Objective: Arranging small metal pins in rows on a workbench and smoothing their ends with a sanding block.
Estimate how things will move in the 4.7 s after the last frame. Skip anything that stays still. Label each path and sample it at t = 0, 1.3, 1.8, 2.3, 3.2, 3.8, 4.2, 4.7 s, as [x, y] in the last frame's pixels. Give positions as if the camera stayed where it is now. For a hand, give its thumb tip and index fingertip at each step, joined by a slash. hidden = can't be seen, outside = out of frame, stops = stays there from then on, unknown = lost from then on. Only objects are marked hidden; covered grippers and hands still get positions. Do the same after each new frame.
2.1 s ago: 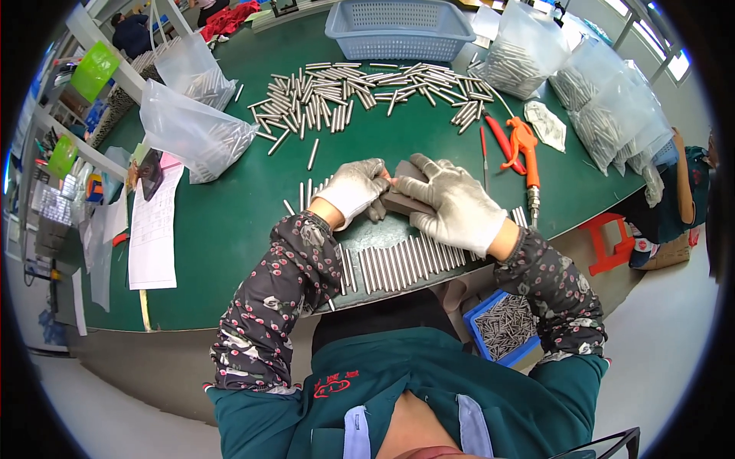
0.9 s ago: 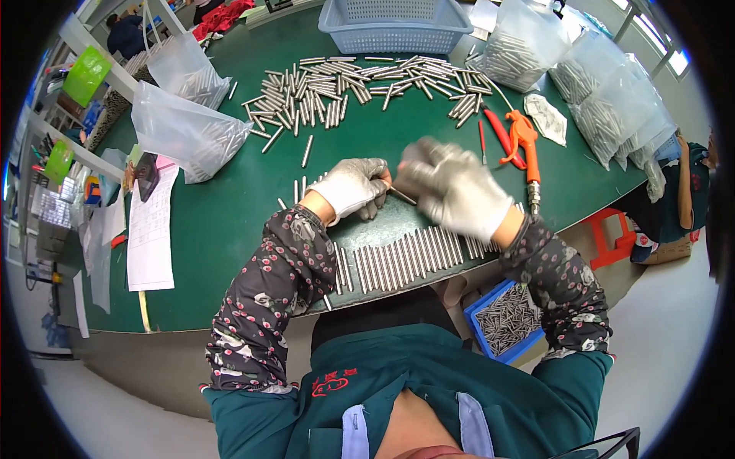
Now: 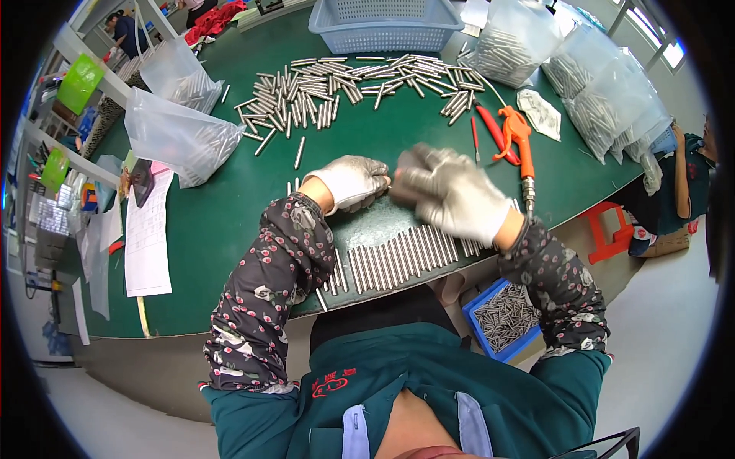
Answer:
dark brown sanding block: [413, 177] [445, 159] [444, 162] [432, 172] [554, 194] [556, 171] [552, 183] [558, 187]
small metal pin: hidden [401, 187] [402, 189] [403, 188] [438, 210] hidden hidden hidden
left hand: [389, 182]/[385, 178] [393, 182]/[394, 185] [396, 182]/[392, 189] [396, 179]/[392, 188] [430, 212]/[431, 207] [392, 211]/[407, 192] [289, 273]/[273, 241] [360, 308]/[335, 230]
right hand: [429, 187]/[414, 167] [444, 194]/[423, 162] [437, 189]/[424, 171] [432, 194]/[424, 176] [545, 224]/[552, 171] [547, 187]/[553, 157] [532, 197]/[547, 161] [452, 259]/[448, 214]

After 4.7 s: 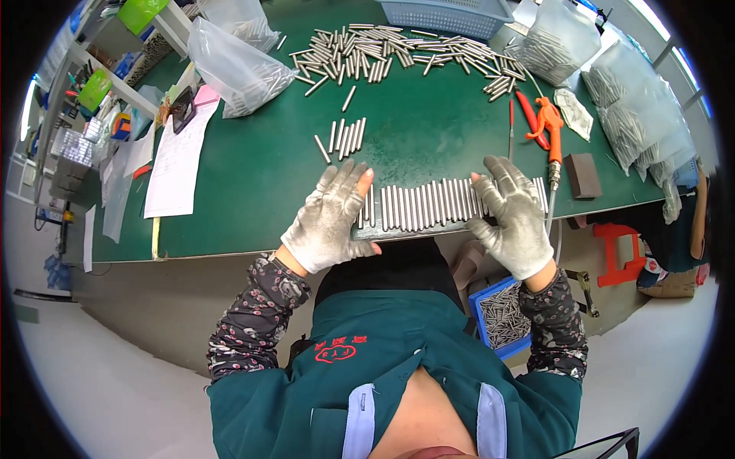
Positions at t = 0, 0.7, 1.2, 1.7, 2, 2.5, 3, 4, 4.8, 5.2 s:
dark brown sanding block: [582, 176] [582, 176] [582, 176] [582, 176] [582, 176] [582, 176] [582, 176] [584, 175] [310, 173] [304, 162]
small metal pin: hidden hidden hidden hidden hidden hidden [426, 223] [303, 178] stops
left hand: [379, 256]/[371, 172] [385, 249]/[386, 186] [375, 252]/[359, 173] [396, 242]/[374, 175] [392, 236]/[382, 188] [409, 234]/[398, 164] [423, 237]/[424, 212] [287, 168]/[289, 172] stops
right hand: [476, 224]/[479, 178] [424, 251]/[425, 203] [396, 240]/[396, 190] [418, 245]/[427, 195] [421, 246]/[428, 198] [415, 235]/[424, 212] [428, 247]/[428, 243] [574, 181]/[594, 158] [326, 200]/[313, 158] [326, 181]/[308, 150]

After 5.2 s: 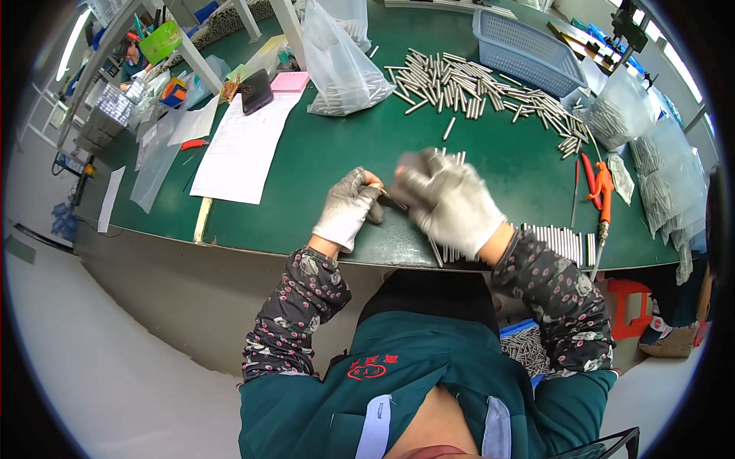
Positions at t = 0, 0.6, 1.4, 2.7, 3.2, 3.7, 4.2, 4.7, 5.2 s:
dark brown sanding block: [413, 181] [481, 166] [443, 190] [433, 206] [474, 178] [453, 194] [443, 195] [429, 184] [451, 156]
small metal pin: [388, 197] [424, 186] hidden [411, 178] [413, 179] [410, 180] [407, 176] [404, 170] [414, 178]
left hand: [375, 185]/[377, 187] [407, 169]/[409, 168] [407, 172]/[410, 173] [398, 165]/[403, 167] [395, 164]/[398, 163] [393, 164]/[396, 163] [412, 185]/[409, 167] [411, 182]/[411, 168] [414, 187]/[416, 169]
right hand: [421, 204]/[409, 170] [465, 200]/[465, 155] [444, 213]/[440, 177] [446, 220]/[441, 176] [470, 206]/[472, 163] [447, 228]/[444, 180] [437, 231]/[435, 181] [424, 220]/[426, 170] [434, 188]/[436, 143]

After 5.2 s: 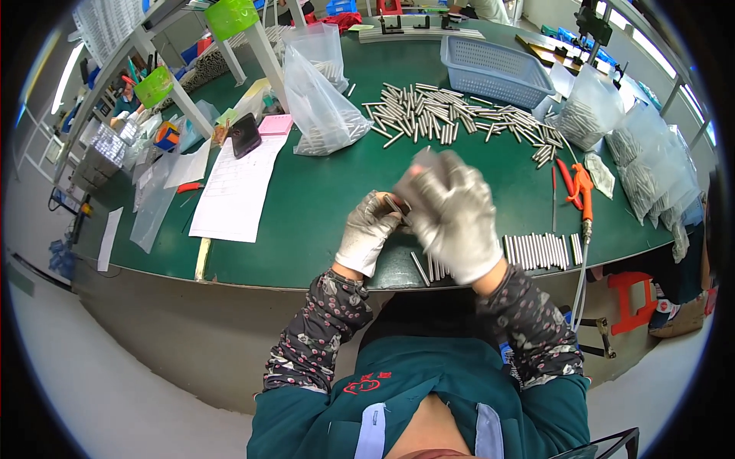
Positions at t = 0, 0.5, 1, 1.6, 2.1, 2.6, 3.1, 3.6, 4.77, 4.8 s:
dark brown sanding block: [423, 185] [431, 178] [441, 183] [458, 204] [462, 186] [445, 203] [450, 201] [461, 203] [459, 202] [472, 194]
small metal pin: [395, 208] [397, 213] [395, 210] [395, 206] [412, 224] [411, 228] [412, 229] [411, 219] [406, 224] [406, 224]
left hand: [396, 216]/[396, 199] [401, 222]/[402, 204] [397, 211]/[397, 201] [390, 211]/[389, 205] [403, 218]/[407, 219] [405, 215]/[406, 223] [405, 221]/[407, 224] [400, 212]/[407, 212] [394, 210]/[393, 219] [394, 210]/[394, 218]
right hand: [412, 215]/[410, 173] [417, 209]/[414, 173] [437, 207]/[440, 167] [453, 231]/[456, 187] [452, 216]/[448, 184] [441, 229]/[435, 200] [454, 222]/[446, 189] [461, 228]/[457, 191] [447, 241]/[438, 206] [463, 226]/[458, 190]

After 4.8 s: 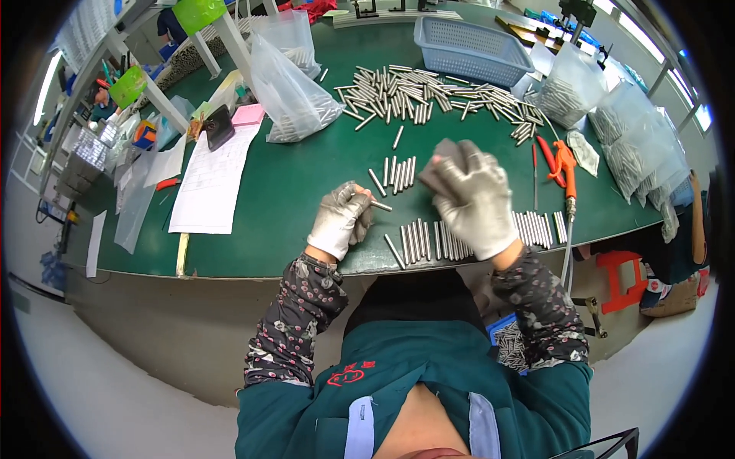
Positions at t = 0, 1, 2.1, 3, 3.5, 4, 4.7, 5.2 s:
dark brown sanding block: [444, 171] [598, 207] [592, 201] stops
left hand: [367, 191]/[367, 200] [398, 280]/[392, 226] [407, 264]/[400, 222] [374, 249]/[384, 233] [417, 280]/[418, 197] [435, 285]/[444, 225] [466, 271]/[484, 218] [488, 272]/[501, 224]
right hand: [437, 204]/[431, 167] [593, 207]/[602, 192] [609, 213]/[625, 196] [593, 216]/[612, 191] [585, 223]/[600, 195] [506, 267]/[512, 230] [530, 257]/[548, 226] [514, 267]/[525, 235]

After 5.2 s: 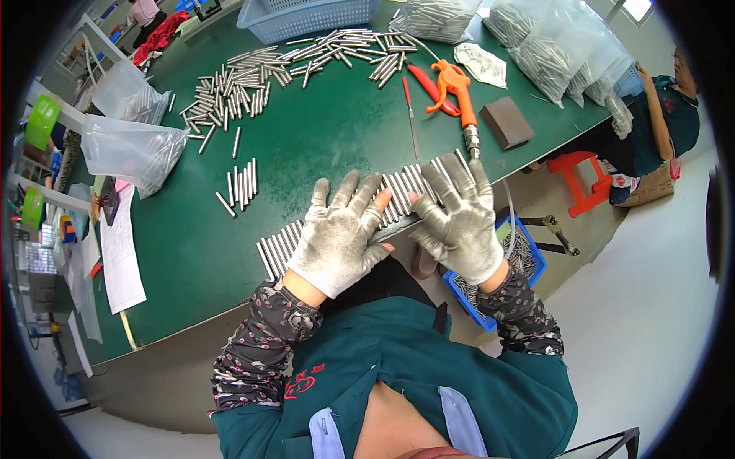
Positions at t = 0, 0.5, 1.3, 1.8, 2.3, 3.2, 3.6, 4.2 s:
left hand: [386, 249]/[384, 190] [393, 246]/[386, 187] [402, 253]/[402, 189] [396, 248]/[394, 180] [413, 242]/[412, 180] [413, 229]/[414, 166] [410, 233]/[419, 174] [411, 234]/[427, 186]
right hand: [417, 234]/[417, 195] [416, 228]/[419, 227] [460, 180]/[460, 165] [451, 208]/[462, 170] [442, 215]/[450, 176] [441, 208]/[447, 179] [441, 213]/[447, 182] [442, 223]/[446, 189]

